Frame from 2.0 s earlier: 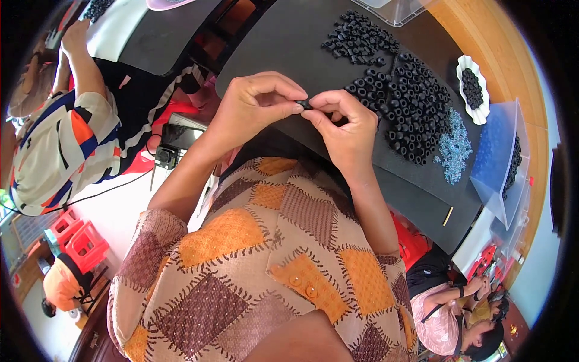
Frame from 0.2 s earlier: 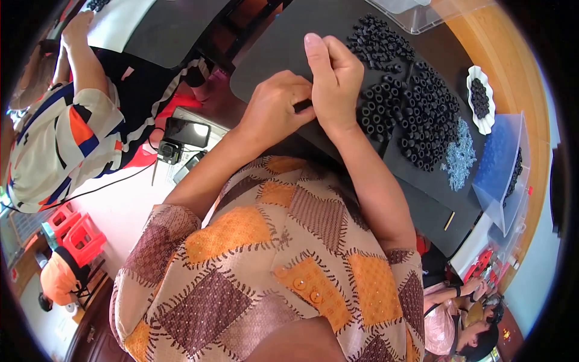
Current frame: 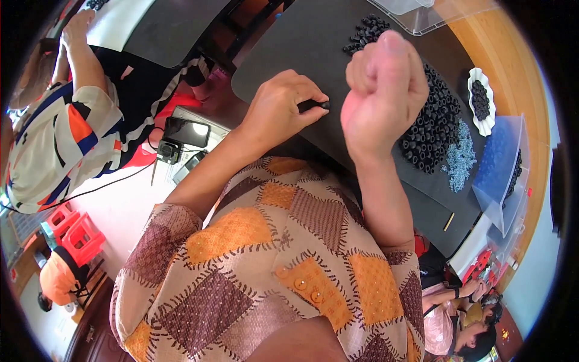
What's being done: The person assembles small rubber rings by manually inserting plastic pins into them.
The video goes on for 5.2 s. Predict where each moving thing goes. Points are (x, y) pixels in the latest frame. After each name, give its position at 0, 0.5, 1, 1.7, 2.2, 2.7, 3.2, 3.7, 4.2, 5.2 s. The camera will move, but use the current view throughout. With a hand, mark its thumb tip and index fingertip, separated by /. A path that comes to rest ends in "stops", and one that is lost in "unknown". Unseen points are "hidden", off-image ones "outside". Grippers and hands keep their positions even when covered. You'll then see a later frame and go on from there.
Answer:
black rubber ring: (326, 105) hidden hidden (333, 90) (346, 97) (350, 102) (347, 114) (351, 120) (351, 125) (344, 119)
left hand: (319, 112)/(319, 101) (321, 111)/(322, 101) (319, 112)/(320, 101) (333, 102)/(330, 93) (337, 101)/(341, 96) (333, 100)/(344, 99) (340, 116)/(346, 109) (344, 123)/(353, 117) (339, 121)/(352, 115) (334, 121)/(345, 109)
right hand: (367, 36)/(364, 77) (334, 46)/(346, 82) (334, 44)/(343, 77) (346, 111)/(356, 95) (349, 109)/(358, 101) (352, 112)/(364, 109) (349, 125)/(361, 122) (344, 136)/(361, 121) (343, 136)/(349, 112) (335, 129)/(339, 107)

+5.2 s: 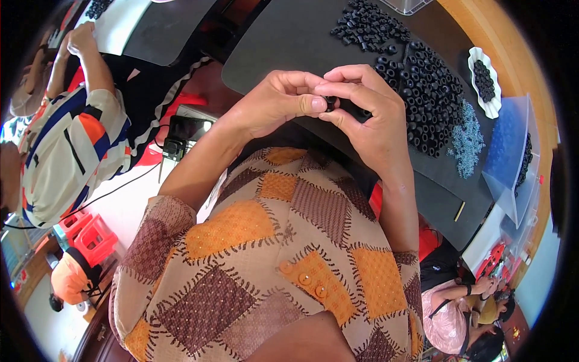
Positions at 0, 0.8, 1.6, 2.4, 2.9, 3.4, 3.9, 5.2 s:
black rubber ring: (330, 102) (322, 97) (329, 107) (327, 110) (325, 113) (325, 115) (320, 119) (311, 105)
left hand: (320, 105)/(332, 93) (307, 103)/(323, 87) (318, 114)/(332, 97) (322, 109)/(327, 95) (321, 115)/(323, 87) (319, 119)/(330, 91) (318, 130)/(330, 90) (308, 109)/(311, 88)
right hand: (321, 113)/(322, 90) (317, 114)/(327, 108) (327, 123)/(324, 90) (321, 119)/(317, 98) (321, 122)/(318, 104) (321, 123)/(318, 107) (320, 123)/(316, 110) (308, 107)/(310, 100)

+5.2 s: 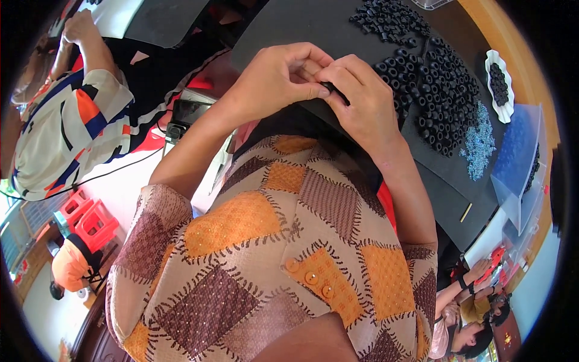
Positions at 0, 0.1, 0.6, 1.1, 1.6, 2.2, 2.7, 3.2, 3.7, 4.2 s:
right hand: (324, 89)/(328, 82) (325, 89)/(328, 82) (337, 91)/(330, 83) (338, 89)/(332, 80) outside (286, 13)/outside (302, 15)/(333, 38) outside/(341, 27) (344, 37)/(355, 77) (325, 64)/(340, 92)

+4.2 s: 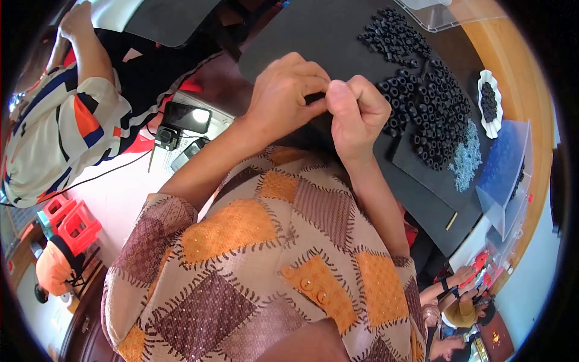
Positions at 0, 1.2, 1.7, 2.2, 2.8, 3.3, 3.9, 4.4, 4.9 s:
black rubber ring: hidden (381, 111) (439, 125) hidden hidden hidden hidden hidden hidden
left hand: (328, 101)/(327, 91) (373, 99)/(372, 113) (335, 36)/(320, 65) (334, 47)/(339, 48) (345, 73)/(339, 74) unknown
right hand: (330, 80)/(341, 108) (371, 117)/(381, 98) (432, 134)/(445, 116) (520, 189)/(521, 187) (445, 161)/(449, 157) (446, 166)/(451, 164) (455, 167)/(458, 166) (450, 165)/(453, 161) (451, 171)/(456, 170)

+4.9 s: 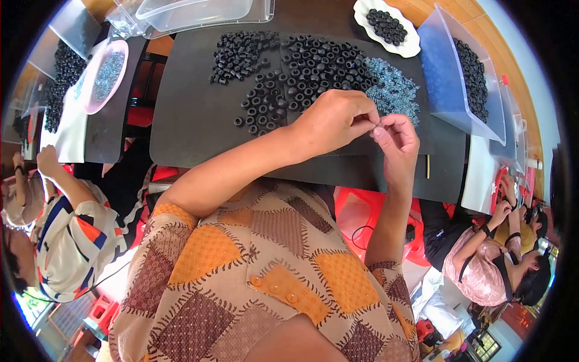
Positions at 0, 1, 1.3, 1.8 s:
small translucent blue plastic pin: (375, 128) (379, 119) (381, 115) (374, 106)
left hand: (371, 126)/(373, 120) (372, 116)/(373, 117) (376, 113)/(377, 114) (366, 107)/(366, 103)
right hand: (376, 127)/(381, 123) (380, 125)/(384, 116) (379, 122)/(382, 112) (387, 111)/(385, 106)

